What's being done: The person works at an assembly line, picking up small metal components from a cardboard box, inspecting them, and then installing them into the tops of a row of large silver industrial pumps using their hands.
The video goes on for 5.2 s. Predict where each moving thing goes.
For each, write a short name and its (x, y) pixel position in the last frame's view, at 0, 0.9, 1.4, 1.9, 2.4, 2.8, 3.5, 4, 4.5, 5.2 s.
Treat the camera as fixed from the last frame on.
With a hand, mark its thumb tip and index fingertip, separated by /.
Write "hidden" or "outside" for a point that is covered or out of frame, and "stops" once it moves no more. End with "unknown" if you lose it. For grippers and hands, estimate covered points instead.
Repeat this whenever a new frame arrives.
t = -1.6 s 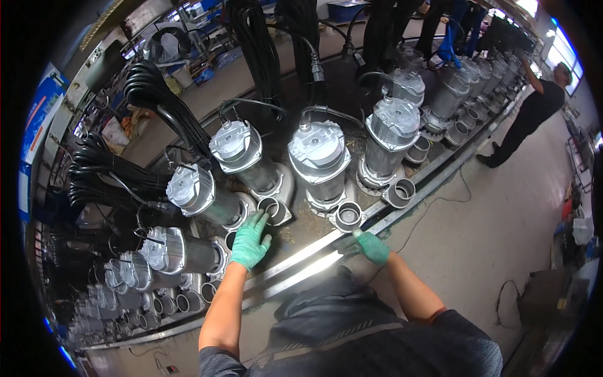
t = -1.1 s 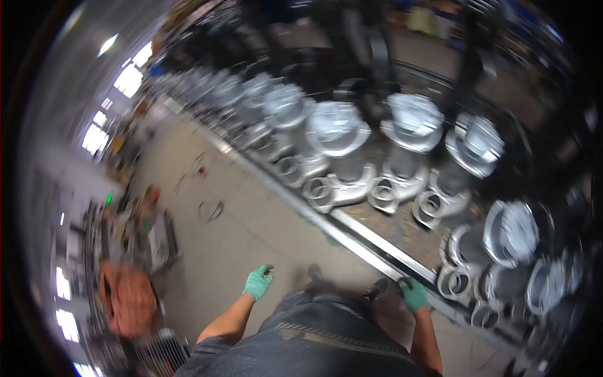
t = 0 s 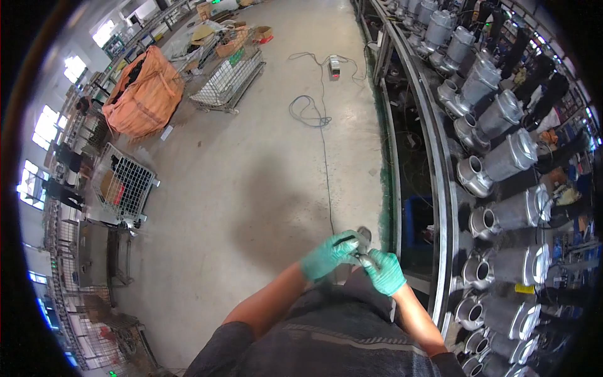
open cardboard box of black parts: (263, 35) (263, 35) (263, 35) (263, 35) (263, 35) (263, 35) (263, 35) (259, 39) (262, 20) (287, 5)
left hand: (355, 243)/(365, 246) (255, 182)/(254, 187) (291, 10)/(286, 11) outside outside (248, 0)/(247, 3) (259, 28)/(262, 29) (268, 39)/(271, 37) (274, 18)/(279, 18) outside
right hand: (361, 259)/(366, 261) (377, 117)/(383, 119) (370, 112)/(372, 118) (330, 20)/(333, 22) (333, 25)/(336, 28) (296, 11)/(298, 12) (257, 18)/(257, 18) (251, 35)/(251, 35) (251, 19)/(251, 19) (266, 13)/(263, 16)

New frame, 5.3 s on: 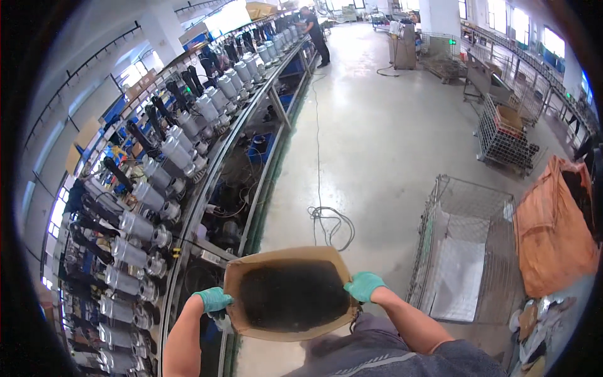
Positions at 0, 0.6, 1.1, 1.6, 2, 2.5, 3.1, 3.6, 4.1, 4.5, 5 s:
open cardboard box of black parts: (290, 293) (334, 145) (380, 95) (399, 75) (409, 72) (418, 98) (422, 104) stops
left hand: (231, 302)/(228, 310) (291, 152)/(286, 156) (353, 87)/(346, 90) (381, 68)/(377, 71) (394, 66)/(390, 67) (409, 91)/(405, 91) (414, 85)/(414, 88) (415, 49)/(418, 52) (417, 34)/(420, 37) stops
right hand: (345, 284)/(353, 291) (375, 142)/(381, 151) (408, 105)/(412, 110) (421, 82)/(425, 87) (424, 80)/(426, 85) (427, 107)/(427, 111) (411, 89)/(410, 95) (419, 54)/(420, 56) (419, 41)/(421, 44) stops

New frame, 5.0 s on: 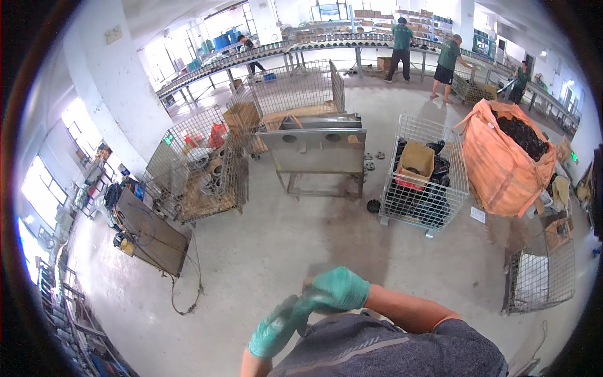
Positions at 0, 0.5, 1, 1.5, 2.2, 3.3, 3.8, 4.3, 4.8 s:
smartphone: hidden hidden hidden hidden hidden (249, 344) (240, 324) (234, 338) (253, 369)
left hand: (286, 317)/(301, 299) (315, 304)/(313, 297) (285, 353)/(286, 352) (296, 339)/(296, 340) (304, 302)/(311, 306) (238, 335)/(256, 332) (223, 330)/(241, 312) (219, 346)/(229, 325) (242, 376)/(247, 359)
right hand: (311, 299)/(309, 292) (306, 300)/(304, 295) (389, 235)/(384, 246) (385, 279)/(376, 286) (377, 277)/(371, 286) (368, 270)/(361, 276) (375, 254)/(367, 269) (359, 249)/(351, 264) (333, 254)/(332, 279)

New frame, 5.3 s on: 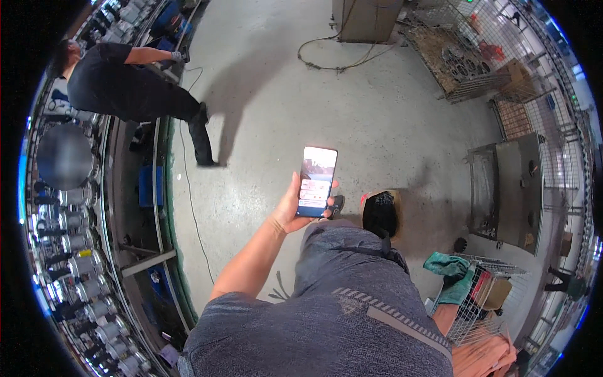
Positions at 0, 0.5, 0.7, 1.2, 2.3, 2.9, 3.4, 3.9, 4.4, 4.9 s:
left hand: (294, 169)/(330, 175) (316, 221)/(334, 225) (321, 219)/(331, 221) (331, 233)/(352, 237) (315, 231)/(333, 227) (336, 219)/(346, 216) (456, 253)/(457, 252) (454, 255)/(457, 251) (429, 247)/(428, 250) (456, 239)/(461, 236)
right hand: (478, 268)/(455, 262) (463, 292)/(443, 282) (459, 298)/(440, 286) (454, 300)/(445, 294) (443, 306)/(435, 301) (454, 300)/(449, 290) (474, 280)/(462, 270) (451, 273)/(457, 265) (407, 266)/(419, 261) (435, 252)/(438, 248)

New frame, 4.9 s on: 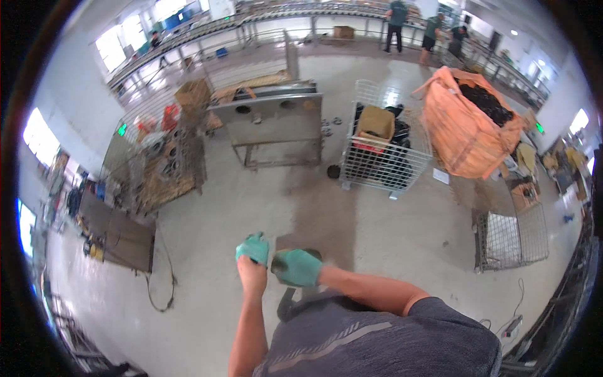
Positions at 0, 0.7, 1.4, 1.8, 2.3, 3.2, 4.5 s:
left hand: (264, 250)/(262, 244) (280, 243)/(280, 243) (232, 232)/(251, 216) (255, 220)/(254, 211) (283, 255)/(279, 255) (314, 288)/(314, 286) (298, 274)/(302, 275)
right hand: (277, 271)/(276, 266) (265, 289)/(265, 283) (272, 269)/(271, 264) (269, 285)/(267, 277) (278, 291)/(281, 288) (291, 265)/(292, 256) (307, 278)/(306, 275)

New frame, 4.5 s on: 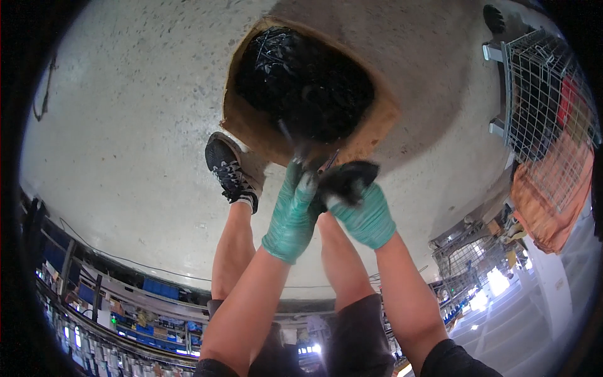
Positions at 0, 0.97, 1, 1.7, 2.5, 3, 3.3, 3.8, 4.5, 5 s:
bunch of thin black components: (311, 165) (282, 171) (282, 171) (286, 162) (288, 174) (326, 151) (310, 167) (305, 164) (319, 160) (308, 161)
left hand: (305, 172)/(308, 150) (297, 165)/(298, 166) (295, 166)/(296, 167) (296, 174)/(290, 136) (285, 156)/(294, 152) (275, 144)/(296, 132) (253, 134)/(291, 124) (279, 125)/(293, 118) (308, 132)/(307, 115) (277, 131)/(281, 119)
right hand: (324, 199)/(324, 179) (342, 103)/(348, 93) (334, 99)/(340, 85) (319, 62)/(320, 58) (336, 110)/(342, 98) (343, 159)/(360, 145) (304, 202)/(312, 195) (314, 216)/(309, 196) (321, 184)/(329, 167) (358, 182)/(356, 170)

